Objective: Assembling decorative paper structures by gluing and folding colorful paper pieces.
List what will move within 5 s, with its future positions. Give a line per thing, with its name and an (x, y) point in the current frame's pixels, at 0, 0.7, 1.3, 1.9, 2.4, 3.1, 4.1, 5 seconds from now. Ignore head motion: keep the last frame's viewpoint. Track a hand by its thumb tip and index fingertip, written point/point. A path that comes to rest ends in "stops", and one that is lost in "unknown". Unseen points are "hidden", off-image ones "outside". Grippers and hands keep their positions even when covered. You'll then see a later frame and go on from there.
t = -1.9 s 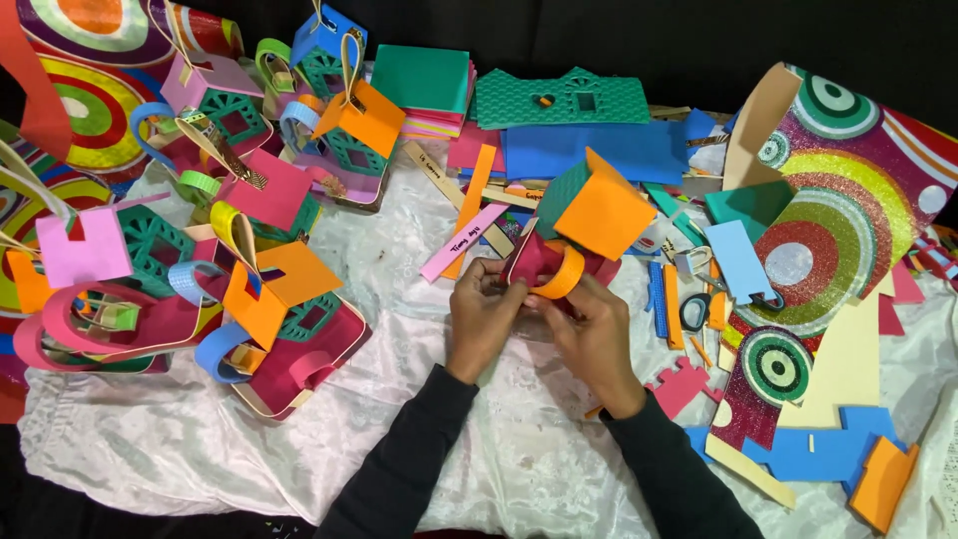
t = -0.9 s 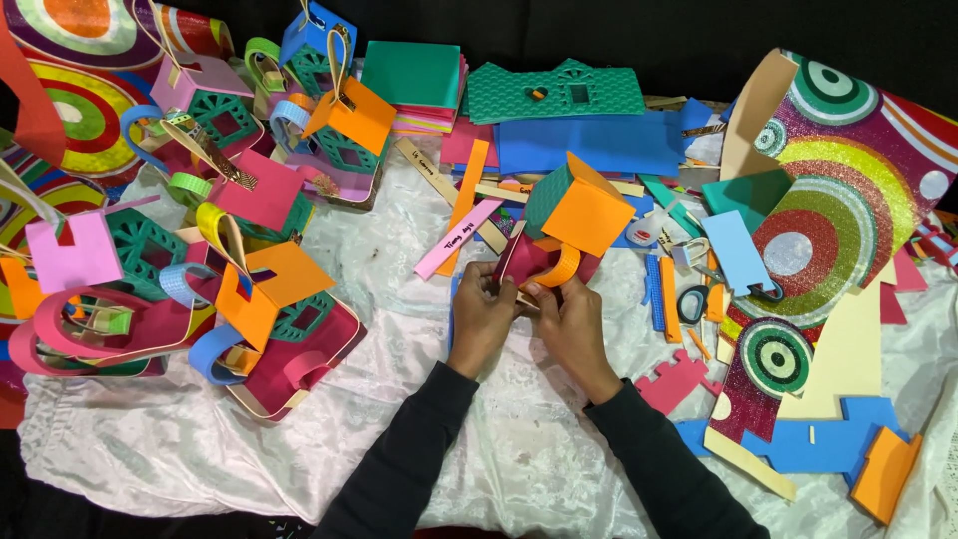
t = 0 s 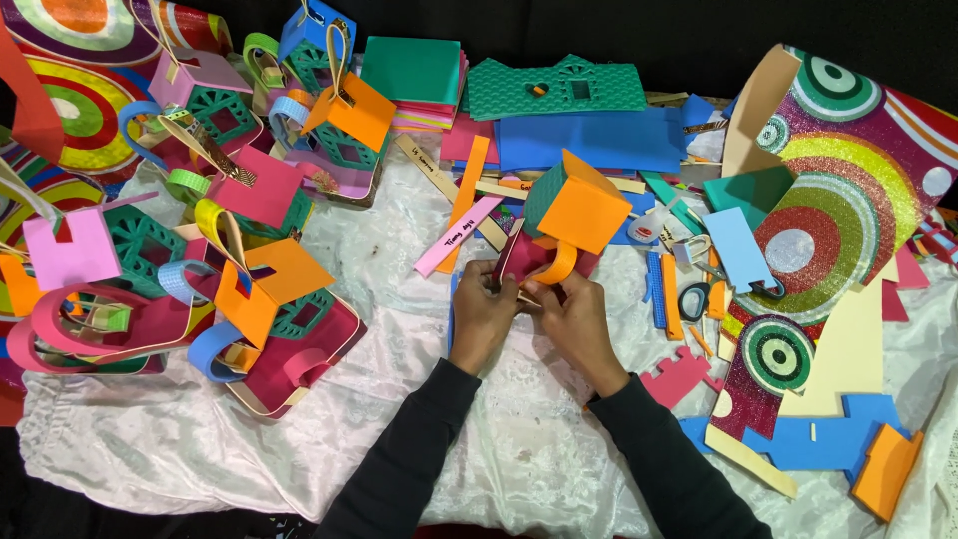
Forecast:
left hand: (507, 272)/(499, 265) (509, 274)/(497, 266) (511, 276)/(499, 266) (514, 275)/(503, 266) (511, 272)/(503, 263) (514, 274)/(505, 264) (532, 283)/(542, 270) (536, 286)/(540, 279)
right hand: (530, 282)/(524, 279) (533, 278)/(527, 277) (532, 277)/(531, 277) (535, 274)/(528, 273) (531, 272)/(529, 276) (533, 272)/(534, 264) (558, 281)/(550, 284) (553, 304)/(561, 287)

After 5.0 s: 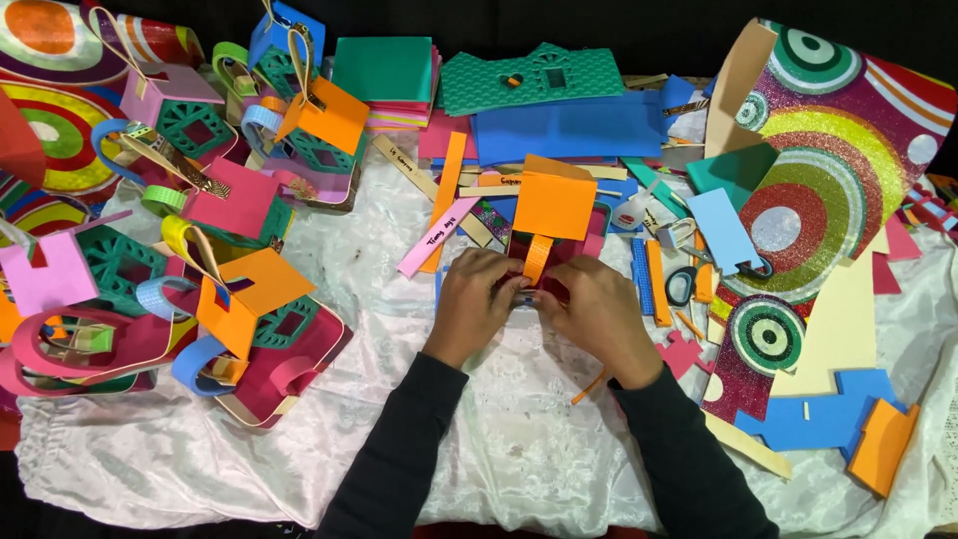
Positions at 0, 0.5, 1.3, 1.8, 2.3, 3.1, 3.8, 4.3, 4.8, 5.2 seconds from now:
orange-roofed paper house on pink base: (554, 222) (553, 221) (518, 213) (492, 207) (472, 187) (467, 186) (473, 193) (476, 193) (477, 192) (485, 216)
small white glue bottle: (630, 214) (630, 214) (671, 208) (566, 260) (642, 265) (643, 272) (663, 265) (662, 267) (667, 260) (699, 206)
left hand: (521, 279)/(524, 272) (523, 281)/(523, 272) (519, 274)/(513, 268) (493, 253)/(499, 256) (474, 242)/(476, 233) (480, 250)/(485, 235) (489, 255)/(495, 243) (492, 256)/(498, 245) (493, 255)/(498, 247) (517, 280)/(511, 283)
right hand: (539, 295)/(546, 278) (536, 292)/(544, 278) (655, 212)/(671, 200) (551, 275)/(560, 262) (622, 258)/(612, 262) (609, 264)/(615, 270) (639, 255)/(640, 262) (638, 254)/(637, 266) (647, 244)/(642, 260) (692, 207)/(700, 191)

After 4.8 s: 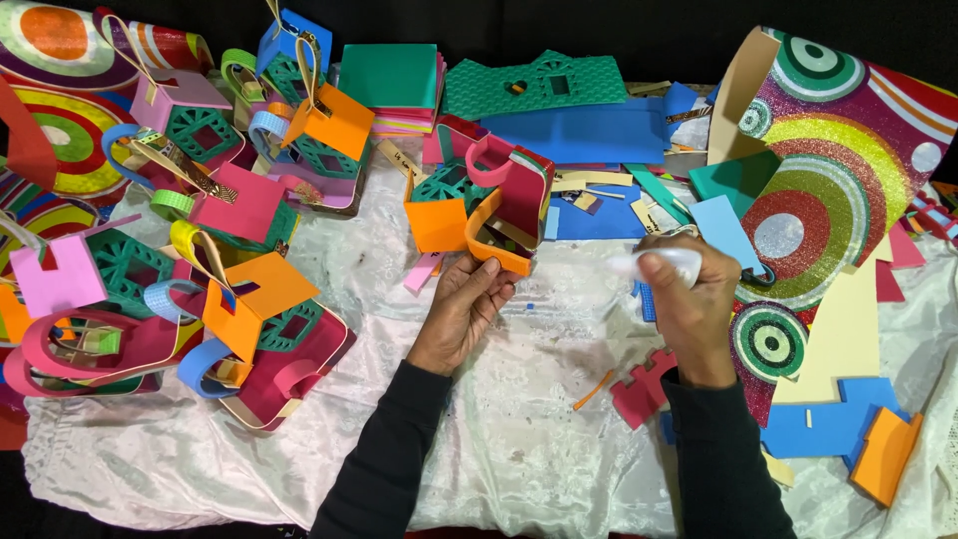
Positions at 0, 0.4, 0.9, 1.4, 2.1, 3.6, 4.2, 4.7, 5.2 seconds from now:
orange-roofed paper house on pink base: (479, 198) (488, 222) (518, 261) (525, 243) (522, 234) (537, 232) stops
small white glue bottle: (668, 266) (700, 212) (669, 215) (613, 211) (602, 231) hidden hidden hidden hidden
left hand: (495, 260)/(500, 252) (519, 285)/(513, 288) (502, 303)/(506, 303) (512, 295)/(510, 304) (505, 278)/(506, 275) (517, 279)/(512, 276) stops
right hand: (648, 251)/(643, 267) (694, 214)/(702, 198) (647, 214)/(663, 210) (596, 223)/(617, 206) (568, 307)/(557, 298) (559, 305)/(543, 308) (563, 302)/(542, 306) (560, 303)/(543, 307) (554, 307)/(547, 303)

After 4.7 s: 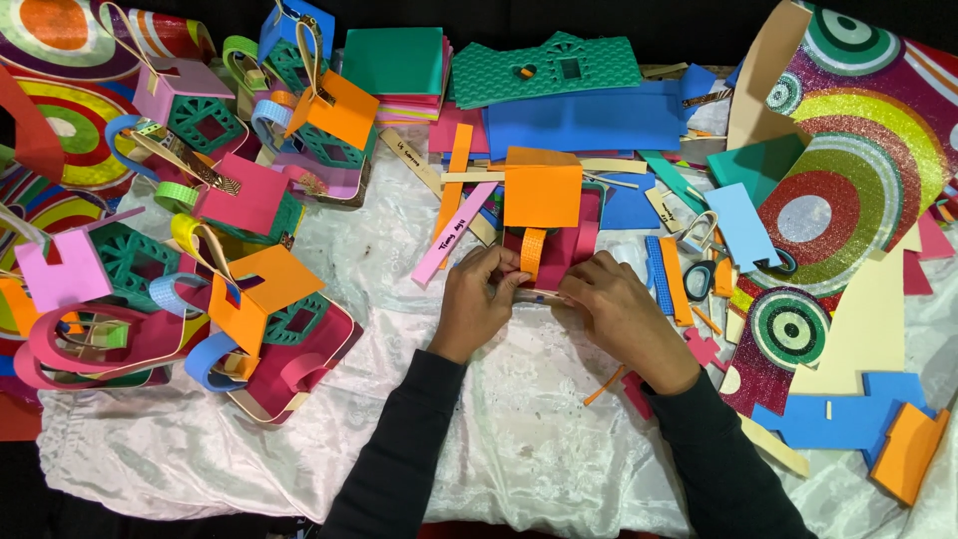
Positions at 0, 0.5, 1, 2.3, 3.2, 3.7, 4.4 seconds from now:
orange-roofed paper house on pink base: (546, 222) (547, 221) (548, 220) (554, 239) (543, 232) (540, 245) (541, 254)
small white glue bottle: hidden hidden hidden hidden (683, 235) (633, 200) (630, 198)
pink notched paper piece: (695, 355) (695, 355) (695, 355) (695, 355) (752, 194) stops
left hand: (531, 274)/(520, 271) (524, 271)/(520, 265) (509, 296)/(520, 247) (475, 235)/(474, 228) (470, 255)/(469, 227) (473, 268)/(462, 225) (475, 262)/(481, 237)
right hand: (571, 295)/(554, 298) (565, 299)/(558, 295) (562, 298)/(559, 292) (681, 255)/(663, 244) (671, 245)/(662, 217) (631, 203)/(646, 187) (636, 207)/(655, 178)

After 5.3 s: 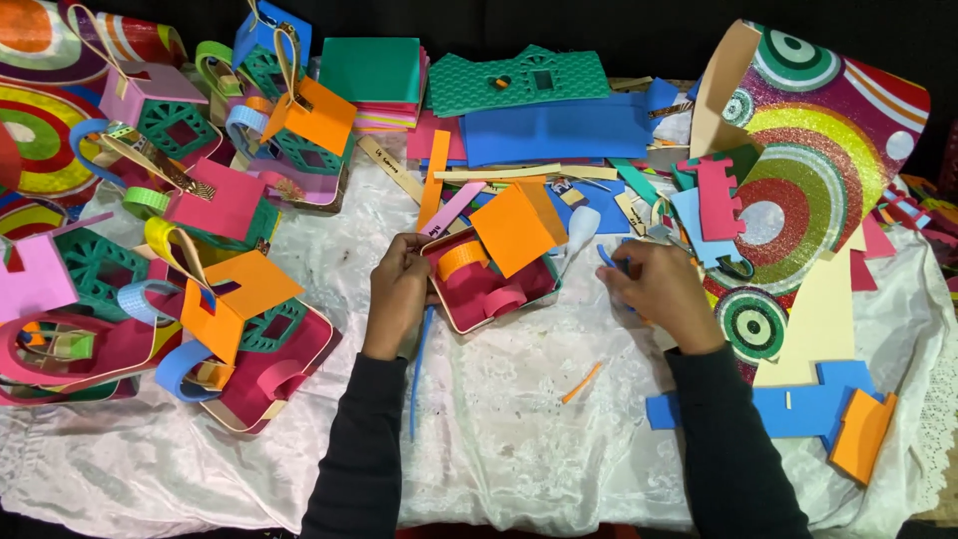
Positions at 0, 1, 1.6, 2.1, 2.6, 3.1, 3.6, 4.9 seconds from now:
small white glue bottle: (582, 225) hidden (574, 205) stops
black-handled scissors: hidden hidden (671, 275) (671, 275) (671, 275) (671, 275) hidden (690, 267)
tiny blue paper strip: (606, 258) (610, 254) (608, 254) (607, 254) (607, 254) (607, 254) (607, 259) (534, 284)
miniature looped paper basket: hidden hidden (665, 223) (665, 223) (622, 265) (570, 318) stops
left hand: (424, 263)/(434, 243) (421, 267)/(430, 253) (412, 262)/(424, 254) (403, 261)/(416, 249) (567, 344)/(577, 322) (574, 324)/(573, 327) (570, 323)/(569, 313) (540, 293)/(532, 275)
right hand: (605, 276)/(611, 262) (619, 238)/(606, 225) (575, 215)/(581, 198) (680, 212)/(679, 205) (632, 303)/(620, 284) (592, 346)/(576, 324) (613, 261)/(607, 256) (692, 277)/(749, 256)

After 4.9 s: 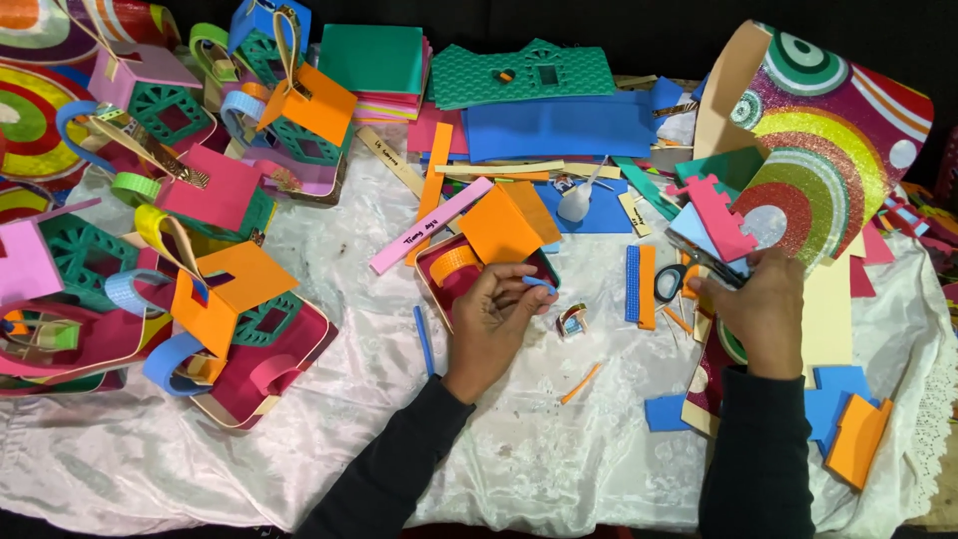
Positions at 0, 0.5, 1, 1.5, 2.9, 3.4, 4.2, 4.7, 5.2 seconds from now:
black-handled scissors: (692, 269) (689, 274) (689, 274) (684, 274) (616, 333) (618, 331) (612, 338) (622, 328) (672, 250)
pink notched paper piece: (720, 217) (717, 214) (711, 214) (707, 218) (699, 210) stops
light blue paper piece: (698, 237) (692, 229) (686, 228) (678, 234) stops
tiny blue paper strip: (537, 283) (538, 300) (547, 300) (546, 280) (562, 298) (563, 303) (555, 300) (558, 306) (549, 294)
left hand: (543, 292)/(535, 274) (552, 306)/(551, 294) (552, 308)/(539, 300) (551, 299)/(543, 270) (554, 311)/(558, 293) (551, 314)/(557, 298) (553, 318)/(557, 308) (548, 316)/(558, 299) (544, 303)/(557, 283)
right hand: (693, 279)/(750, 260) (676, 285)/(735, 264) (671, 289)/(726, 284) (679, 297)/(723, 274) (593, 363)/(585, 308) (601, 358)/(592, 310) (582, 367)/(582, 328) (591, 352)/(594, 318) (655, 272)/(660, 227)

